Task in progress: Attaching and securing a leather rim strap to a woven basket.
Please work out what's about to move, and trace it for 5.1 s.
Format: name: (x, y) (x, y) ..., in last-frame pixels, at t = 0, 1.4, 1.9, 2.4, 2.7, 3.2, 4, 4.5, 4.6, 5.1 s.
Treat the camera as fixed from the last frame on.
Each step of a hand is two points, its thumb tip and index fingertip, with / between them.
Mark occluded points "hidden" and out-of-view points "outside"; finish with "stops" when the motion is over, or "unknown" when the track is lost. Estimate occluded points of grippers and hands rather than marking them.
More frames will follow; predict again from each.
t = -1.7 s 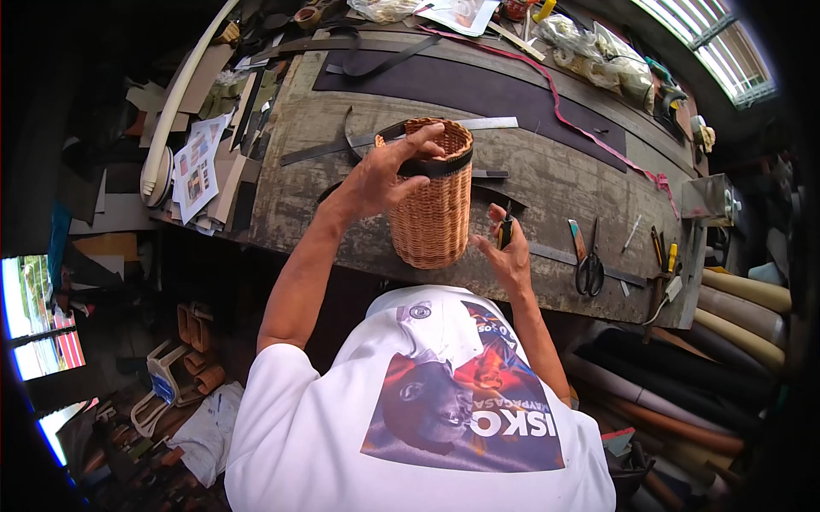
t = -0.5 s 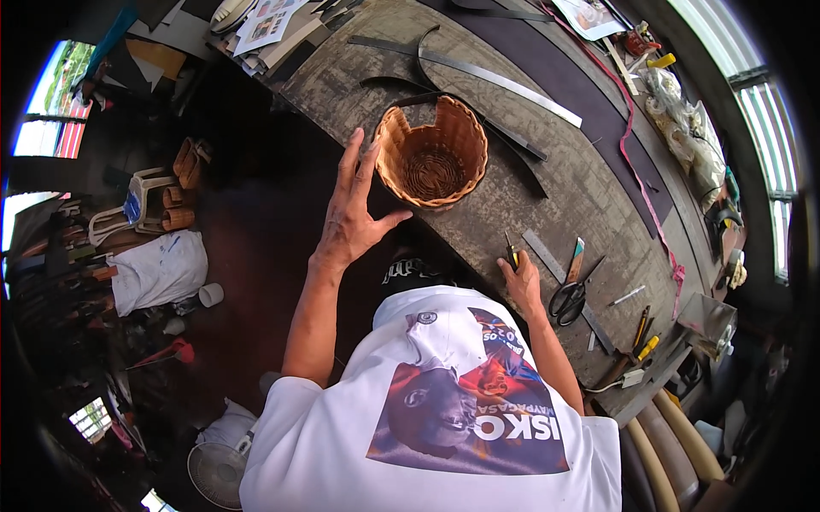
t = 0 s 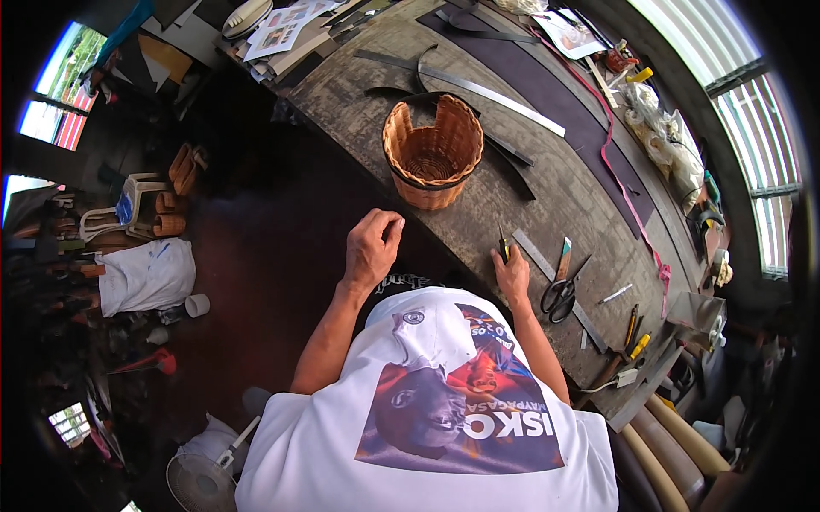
woven wicker basket with black leather rim strap: (433, 151) (426, 127) (423, 127) (426, 124) (426, 122) (428, 119) (432, 123) (436, 136) (440, 141) (432, 159)
yellow and black screwdriver: (504, 248) (496, 234) (448, 129) (445, 112) (442, 96) (444, 75) (461, 117) (461, 170) (462, 175) (465, 193)
left hand: (403, 224)/(395, 211) (421, 86)/(417, 81) (423, 94)/(419, 89) (429, 88)/(424, 81) (428, 77)/(422, 70) (430, 70)/(422, 60) (447, 103)/(437, 97) (445, 172)/(439, 164) (448, 182)/(442, 172) (436, 206)/(427, 189)
right hand: (495, 251)/(509, 260) (490, 236)/(498, 233) (447, 138)/(453, 129) (444, 119)/(451, 115) (442, 102)/(448, 109) (449, 79)/(454, 87) (456, 131)/(470, 131) (466, 201)/(479, 170) (470, 214)/(479, 177) (466, 230)/(475, 196)

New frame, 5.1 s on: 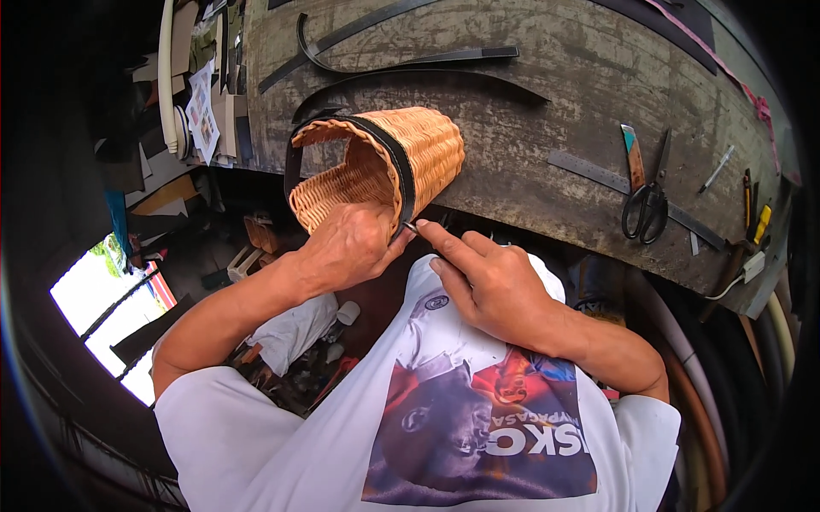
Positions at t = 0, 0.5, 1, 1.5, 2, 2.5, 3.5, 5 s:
woven wicker basket with black leather rim strap: (382, 169) (379, 173) (379, 174) (385, 180) (403, 173) (408, 176) (360, 137) (358, 143)
yellow and black screwdriver: (415, 229) (428, 243) (448, 234) (430, 216) (454, 236) (440, 237) (402, 220) (417, 222)
left hand: (410, 239)/(391, 225) (402, 253)/(387, 240) (399, 256)/(390, 242) (413, 242)/(409, 236) (425, 248)/(419, 242) (428, 245)/(428, 239) (387, 197)/(371, 193) (370, 211)/(360, 199)
right hand: (442, 272)/(429, 225) (429, 271)/(415, 251) (454, 291)/(428, 231) (472, 260)/(439, 220) (484, 254)/(457, 221) (467, 245)/(458, 229) (421, 244)/(414, 184) unknown

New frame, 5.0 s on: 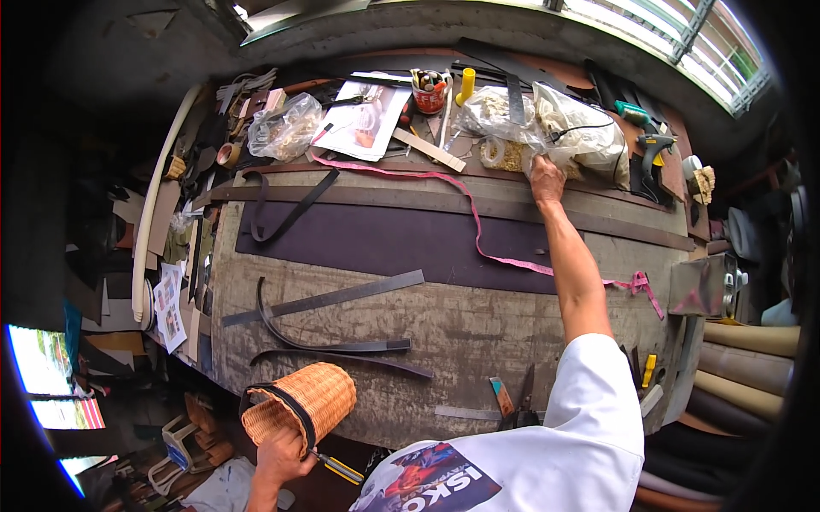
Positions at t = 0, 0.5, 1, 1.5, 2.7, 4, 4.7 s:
woven wicker basket with black leather rim strap: (304, 404) (303, 425) (292, 415) stops
yellow and black screwdriver: (340, 468) (340, 468) (340, 468) (349, 457) (335, 458) (337, 455) (340, 451)
small metal rivet post: hidden (412, 370) (347, 501) (314, 445) hidden hidden hidden
left hand: (315, 452)/(307, 444) (313, 468)/(288, 449) (353, 509)/(343, 506) (314, 448)/(312, 441) (313, 444)/(312, 438) (317, 449)/(312, 440) (322, 455)/(313, 439)
right hand: (539, 164)/(538, 164) (418, 379)/(417, 371) (351, 511)/(355, 502) (343, 464)/(346, 448) (328, 464)/(341, 462) (330, 462)/(341, 460) (333, 457)/(343, 455)

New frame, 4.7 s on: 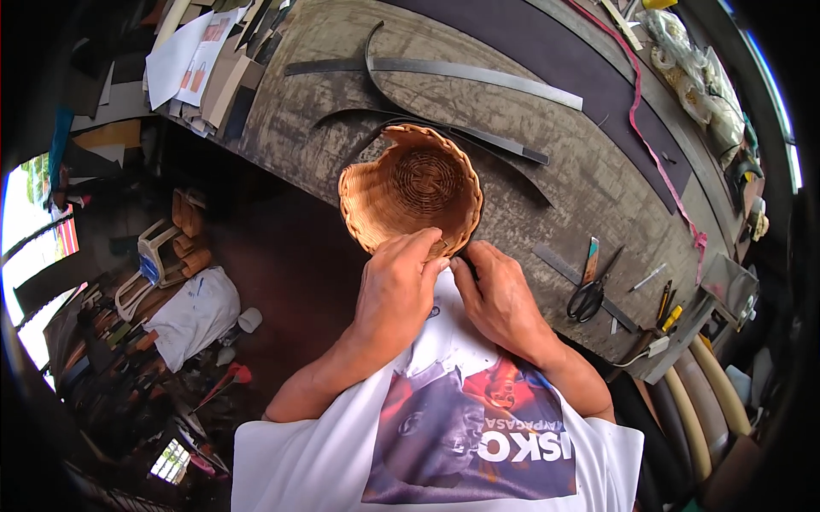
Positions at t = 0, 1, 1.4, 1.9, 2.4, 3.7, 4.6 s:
woven wicker basket with black leather rim strap: (411, 191) (407, 182) (408, 186) (425, 176) (431, 158) (448, 166) (444, 176)
yellow and black screwdriver: (465, 260) (463, 235) (516, 233) (561, 231) (592, 230) stops
small metal rivet cap: hidden hidden hidden hidden hidden (485, 122) (462, 119)
left hand: (440, 260)/(436, 231) (438, 253)/(439, 231) (382, 187)/(386, 168) (383, 137)/(395, 130) (382, 115)/(390, 111) (435, 123)/(441, 119) (452, 126)/(448, 117)
right hand: (456, 266)/(469, 266) (446, 246)/(461, 238) (559, 213)/(571, 191) (588, 200)/(600, 186) (663, 67)/(661, 63) (498, 131)/(496, 117) (469, 132)/(472, 117)

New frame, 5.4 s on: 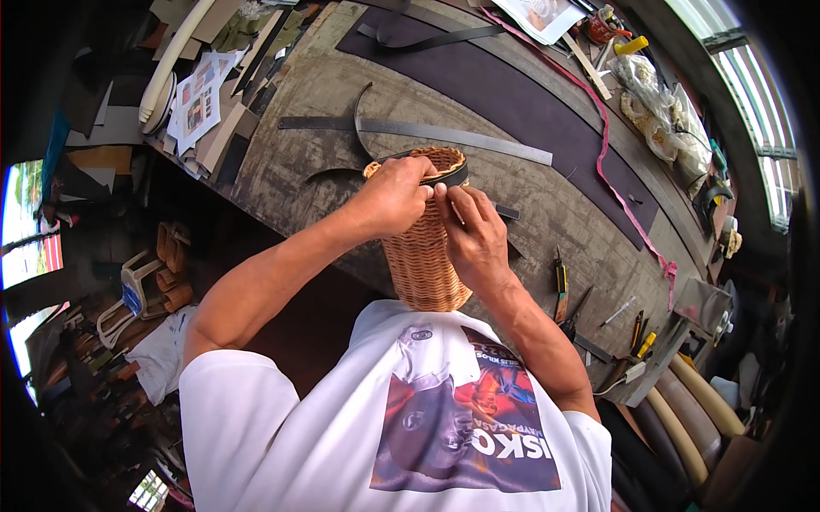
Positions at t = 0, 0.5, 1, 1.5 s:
left hand: (432, 189)/(430, 181) (422, 184)/(420, 189) (408, 183)/(399, 181) (408, 178)/(403, 181)
right hand: (460, 224)/(438, 185) (440, 240)/(433, 212) (416, 284)/(462, 219) (418, 281)/(462, 218)

